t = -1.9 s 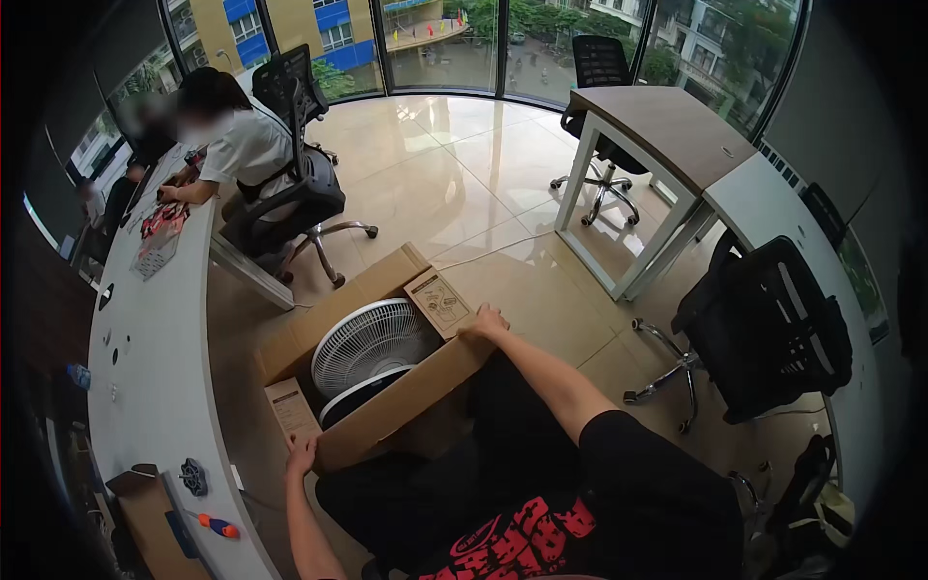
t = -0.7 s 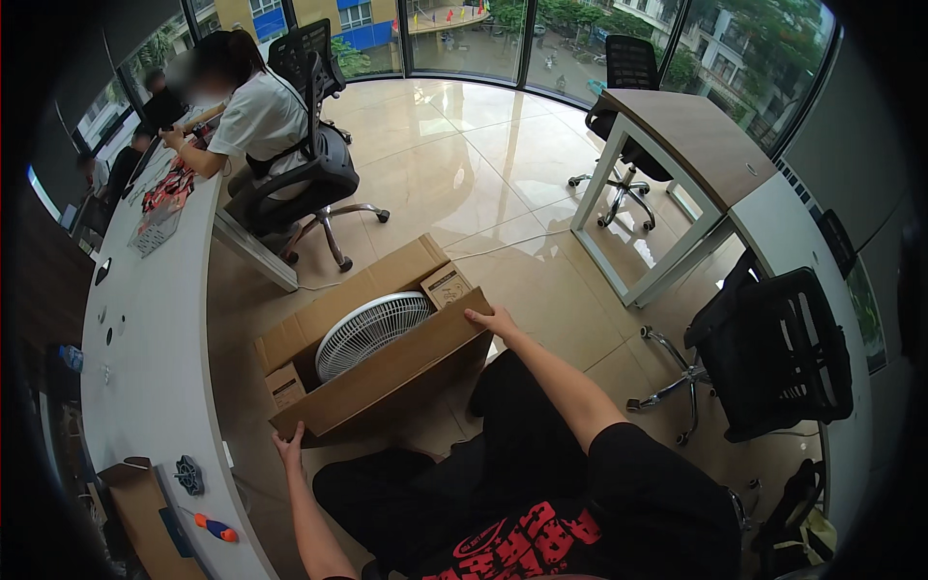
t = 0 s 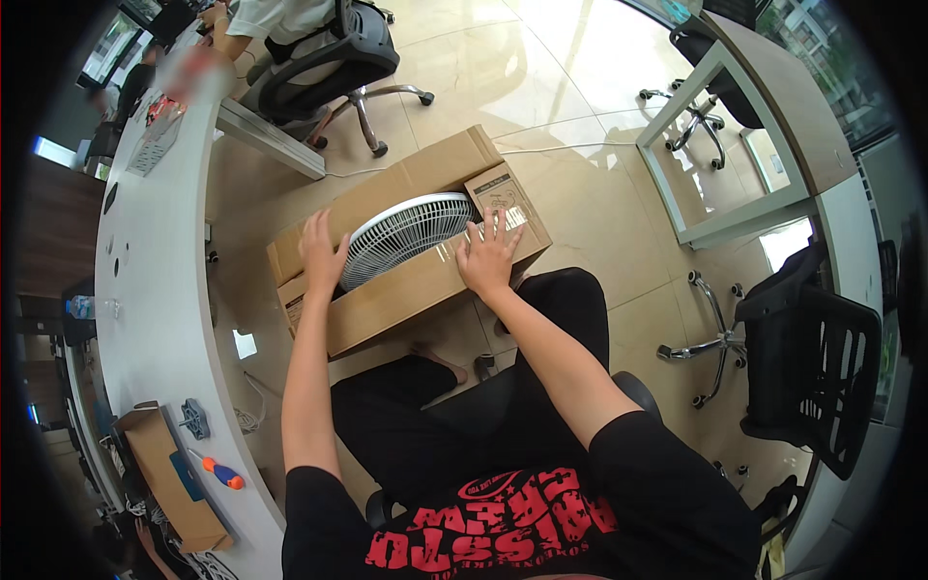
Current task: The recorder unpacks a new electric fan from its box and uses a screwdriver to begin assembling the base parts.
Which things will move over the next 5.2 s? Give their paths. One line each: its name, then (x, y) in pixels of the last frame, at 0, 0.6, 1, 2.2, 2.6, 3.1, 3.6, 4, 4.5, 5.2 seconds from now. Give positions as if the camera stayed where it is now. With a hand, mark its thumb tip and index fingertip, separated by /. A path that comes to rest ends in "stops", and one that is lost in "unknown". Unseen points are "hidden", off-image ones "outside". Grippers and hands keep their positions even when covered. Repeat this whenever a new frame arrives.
left hand: (346, 236)/(321, 208) (401, 239)/(396, 233) (367, 188)/(350, 171) (422, 267)/(381, 236) (437, 336)/(403, 315) (469, 402)/(452, 396) (466, 406)/(450, 403) (478, 397)/(457, 389) outside unknown
right hand: (464, 244)/(472, 222) (443, 250)/(437, 221) (434, 255)/(435, 222) (524, 306)/(525, 297) (479, 327)/(480, 321) (426, 393)/(430, 385) (421, 398)/(424, 389) (435, 377)/(440, 369) (458, 375)/(462, 364) (459, 380)/(458, 368)

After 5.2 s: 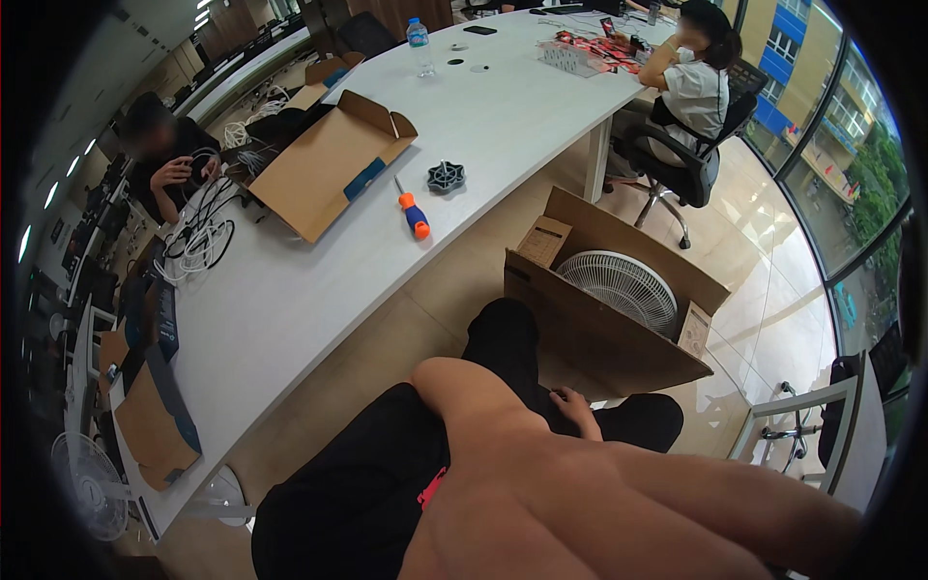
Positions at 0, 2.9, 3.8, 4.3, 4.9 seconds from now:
right hand: (550, 394)/(553, 389) (524, 388)/(526, 383) (549, 395)/(552, 390) (547, 395)/(551, 391) (650, 350)/(658, 344)

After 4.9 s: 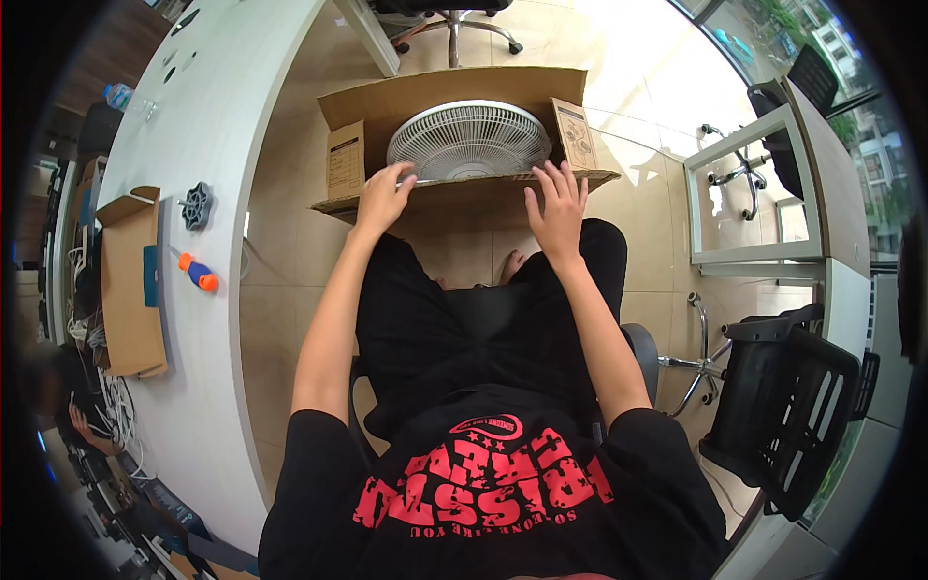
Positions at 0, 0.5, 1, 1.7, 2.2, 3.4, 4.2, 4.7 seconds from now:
large brown cardboard fan box: (461, 154) (470, 167) (462, 157) (462, 165) (466, 158) (438, 157) (458, 156) (458, 156)
round white fan grille: (468, 146) (468, 146) (468, 146) (468, 146) (459, 152) (482, 141) (479, 222) (180, 348)
left hand: (413, 171)/(411, 158) (425, 243)/(424, 195) (429, 223)/(422, 203) (354, 196)/(333, 177) (344, 208)/(338, 179) (343, 198)/(328, 184) (308, 319)/(317, 285) (201, 526)/(172, 489)
right hand: (530, 192)/(535, 180) (525, 228)/(534, 219) (545, 184)/(549, 170) (602, 180)/(609, 168) (504, 123)/(509, 109) (567, 127)/(595, 143) (623, 411)/(627, 379) (452, 371)/(431, 327)

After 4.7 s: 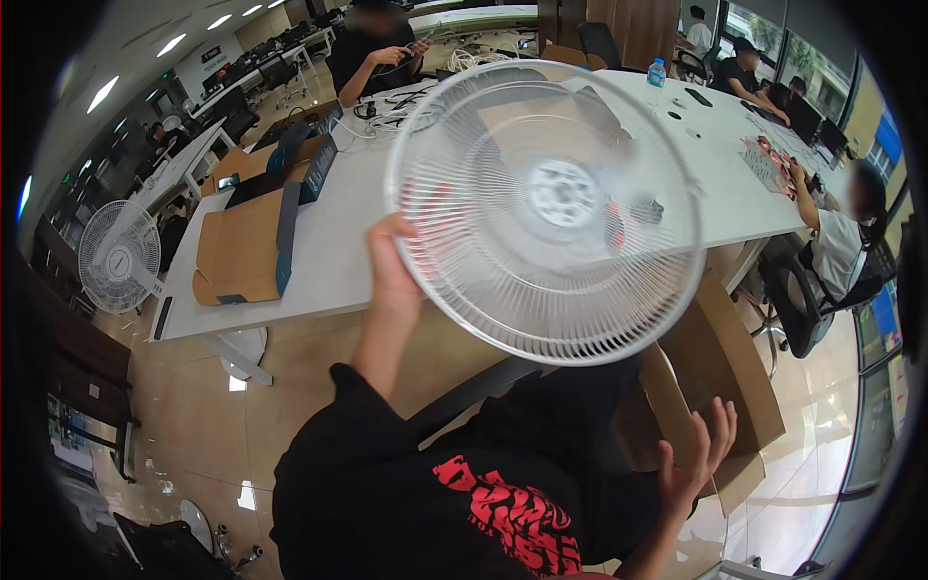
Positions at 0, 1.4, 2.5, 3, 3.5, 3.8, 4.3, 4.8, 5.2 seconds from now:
round white fan grille: (551, 209) (390, 212) (391, 203) stops
clear plastic fan blade: hidden hidden hidden (762, 389) (710, 380) (604, 154) (367, 178) (379, 199) (387, 195)
left hand: (406, 225)/(436, 193) (275, 237)/(263, 228) (599, 403)/(608, 394) (611, 393)/(620, 373) (630, 359)/(640, 363) (481, 218)/(499, 210) (306, 232)/(312, 218) (339, 219)/(327, 209) (642, 347)/(652, 338)
right hand: (664, 443)/(697, 417) (704, 430)/(707, 420) (697, 411)/(700, 403) (803, 412)/(806, 404) (766, 444)/(769, 430) (762, 404)/(763, 387) (748, 413)/(747, 400) (742, 417)/(737, 409) (702, 410)/(704, 407)

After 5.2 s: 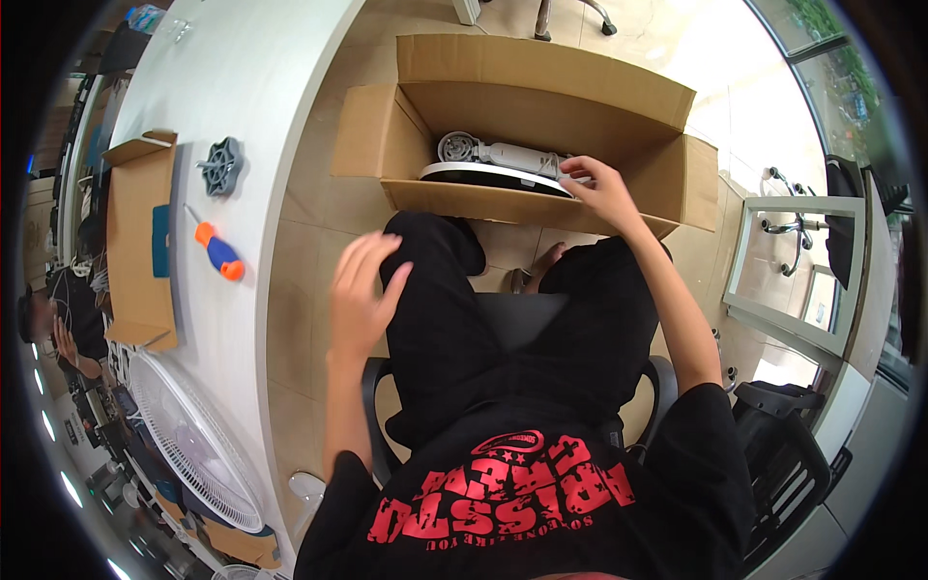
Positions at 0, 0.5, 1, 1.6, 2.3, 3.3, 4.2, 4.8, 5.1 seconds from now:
round black and white fan base: (496, 178) (471, 178) (473, 153) (601, 98) (399, 24) (318, 19) (261, 20) (250, 24) (250, 24)
left hand: (397, 271)/(392, 250) (459, 256)/(450, 239) (450, 249)/(441, 235) (431, 196)/(498, 163) (221, 78)/(248, 71) (182, 81)/(204, 79) (232, 166)/(211, 136) (424, 221)/(411, 178) (455, 215)/(459, 172)
right hand: (560, 180)/(561, 169) (509, 187)/(498, 169) (536, 121)/(519, 99) (791, 83)/(783, 73) (562, 19)/(568, 25) outside (312, 65)/outside (512, 206)/(510, 163) (551, 223)/(548, 204)

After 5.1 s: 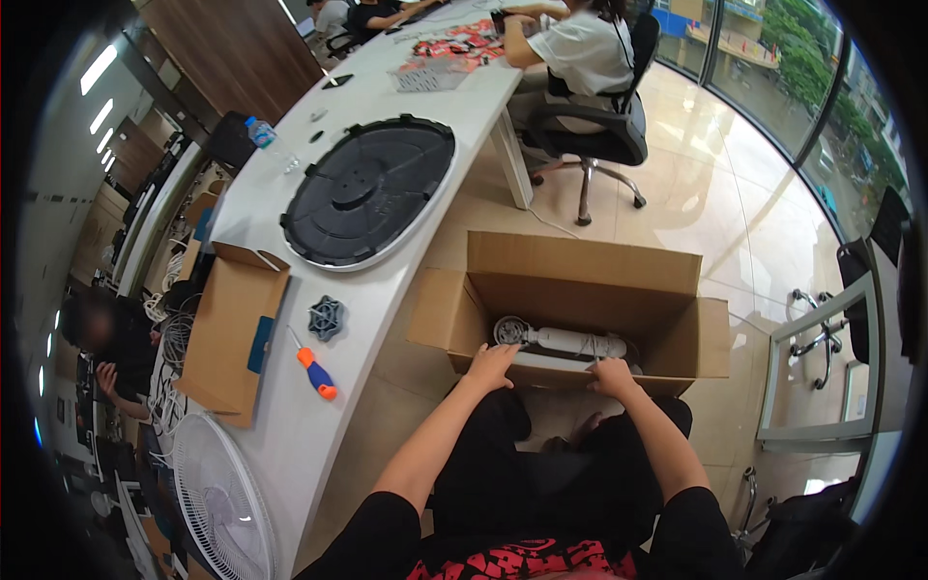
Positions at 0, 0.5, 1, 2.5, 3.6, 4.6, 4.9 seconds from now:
large brown cardboard fan box: (573, 319) (568, 320) (545, 315) (560, 359) stops
white fan motor unit with cord: (558, 339) (558, 339) (552, 339) (673, 378) (707, 464) (693, 498) (669, 482)
left hand: (508, 382)/(514, 347) (512, 374)/(514, 364) (507, 371)/(514, 362) (642, 482)/(653, 456) (531, 499)/(536, 488) outside outside
right hand: (589, 390)/(587, 374) (574, 377)/(578, 367) (558, 358)/(557, 326) (663, 471)/(664, 404) (679, 545)/(666, 474) (704, 490)/(698, 438) (680, 477)/(689, 418)

